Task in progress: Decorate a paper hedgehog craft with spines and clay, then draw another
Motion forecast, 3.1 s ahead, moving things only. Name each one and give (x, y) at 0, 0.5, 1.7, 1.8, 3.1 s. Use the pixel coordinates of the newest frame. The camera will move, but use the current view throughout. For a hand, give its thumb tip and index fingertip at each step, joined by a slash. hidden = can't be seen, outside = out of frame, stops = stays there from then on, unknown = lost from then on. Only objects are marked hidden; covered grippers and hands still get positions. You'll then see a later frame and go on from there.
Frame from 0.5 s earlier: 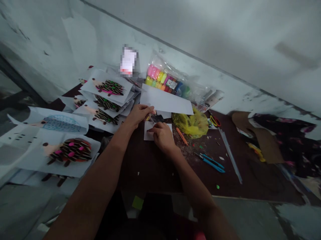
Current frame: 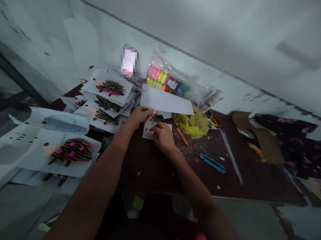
brown clay in clear wrapper: (149, 117) (150, 118) (159, 121) (159, 121) (159, 124)
left hand: (154, 110)/(153, 115) (156, 112)/(153, 117) (166, 120)/(160, 124) (165, 120)/(161, 123) (164, 125)/(162, 129)
right hand: (155, 131)/(147, 130) (153, 131)/(145, 128) (164, 121)/(164, 122) (164, 122)/(164, 122) (165, 127)/(164, 127)

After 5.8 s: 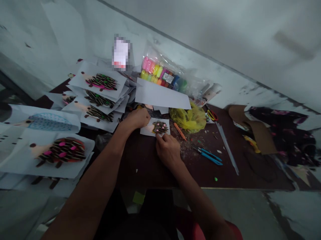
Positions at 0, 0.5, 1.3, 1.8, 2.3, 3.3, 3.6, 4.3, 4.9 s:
brown clay in clear wrapper: hidden hidden hidden (156, 121) (160, 119) (164, 123) (164, 123) (167, 118) (166, 119)
right hand: (158, 139)/(156, 137) (155, 140)/(155, 136) (160, 137)/(158, 135) (164, 126)/(161, 129) (164, 123)/(164, 123) (167, 122)/(168, 127) (167, 121)/(167, 126) (181, 120)/(177, 122) (170, 123)/(171, 127)

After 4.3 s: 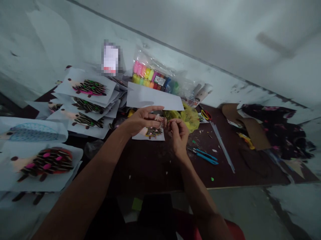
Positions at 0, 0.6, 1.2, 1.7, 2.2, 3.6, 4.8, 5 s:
brown clay in clear wrapper: (159, 120) (158, 122) (157, 122) (156, 122) (146, 114) (141, 118) hidden hidden
left hand: (161, 125)/(164, 108) (159, 124)/(162, 112) (161, 125)/(162, 123) (162, 123)/(163, 124) (148, 111)/(151, 110) (144, 121)/(147, 118) (141, 124)/(144, 122) (141, 124)/(144, 121)
right hand: (172, 121)/(169, 124) (162, 125)/(163, 129) (167, 124)/(166, 128) (168, 123)/(167, 124) (167, 123)/(165, 126) (158, 137)/(156, 139) (155, 140)/(155, 141) (156, 141)/(155, 139)

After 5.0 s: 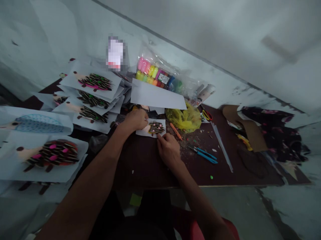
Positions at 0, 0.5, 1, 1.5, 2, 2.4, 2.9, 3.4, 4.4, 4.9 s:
brown clay in clear wrapper: hidden hidden hidden (147, 116) (145, 105) (145, 107) (150, 109) (157, 115) stops
left hand: (144, 121)/(147, 118) (144, 122)/(147, 118) (144, 122)/(146, 118) (148, 119)/(152, 116) (148, 104)/(148, 97) (148, 106)/(146, 100) (151, 110)/(154, 102) (158, 115)/(161, 107) (157, 113)/(155, 115) (158, 116)/(154, 115)
right hand: (158, 138)/(157, 137) (157, 142)/(157, 137) (157, 144)/(156, 138) (165, 138)/(163, 140) (159, 114)/(158, 115) (157, 114)/(156, 113) (172, 117)/(174, 112) (159, 112)/(154, 119) (158, 113)/(162, 118) (158, 113)/(159, 118)

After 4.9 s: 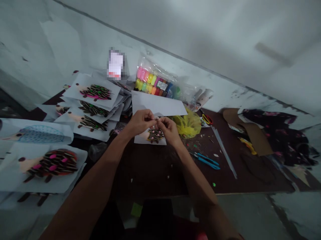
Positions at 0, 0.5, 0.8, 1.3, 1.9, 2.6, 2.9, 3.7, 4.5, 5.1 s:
left hand: (156, 122)/(152, 121) (150, 121)/(154, 121) (159, 125)/(162, 126) (131, 112)/(135, 110) (136, 113)/(140, 113) (153, 118)/(153, 115) (155, 119)/(155, 115) (155, 120)/(154, 118) (158, 123)/(155, 125) (153, 117)/(156, 117)
right hand: (156, 120)/(158, 124) (150, 126)/(151, 121) (158, 120)/(158, 123) (162, 123)/(161, 123) (170, 118)/(169, 121) (160, 123)/(160, 118) (159, 122)/(159, 119) (156, 123)/(157, 123) (158, 125)/(156, 127) (165, 117)/(164, 118)

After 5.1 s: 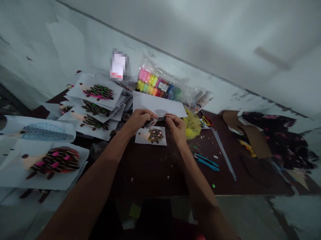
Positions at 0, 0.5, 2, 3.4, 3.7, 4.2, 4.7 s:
black clay in clear wrapper: (150, 122) (151, 126) (149, 127) (146, 126) (145, 125) (147, 128) (140, 124)
left hand: (154, 117)/(158, 117) (162, 120)/(159, 123) (162, 123)/(159, 125) (159, 119)/(155, 119) (157, 117)/(153, 123) (160, 121)/(152, 129) (149, 114)/(148, 121)
right hand: (166, 118)/(165, 119) (160, 121)/(157, 121) (163, 119)/(163, 119) (172, 116)/(169, 119) (172, 119)/(171, 119) (157, 123)/(156, 124) (153, 132)/(150, 134)

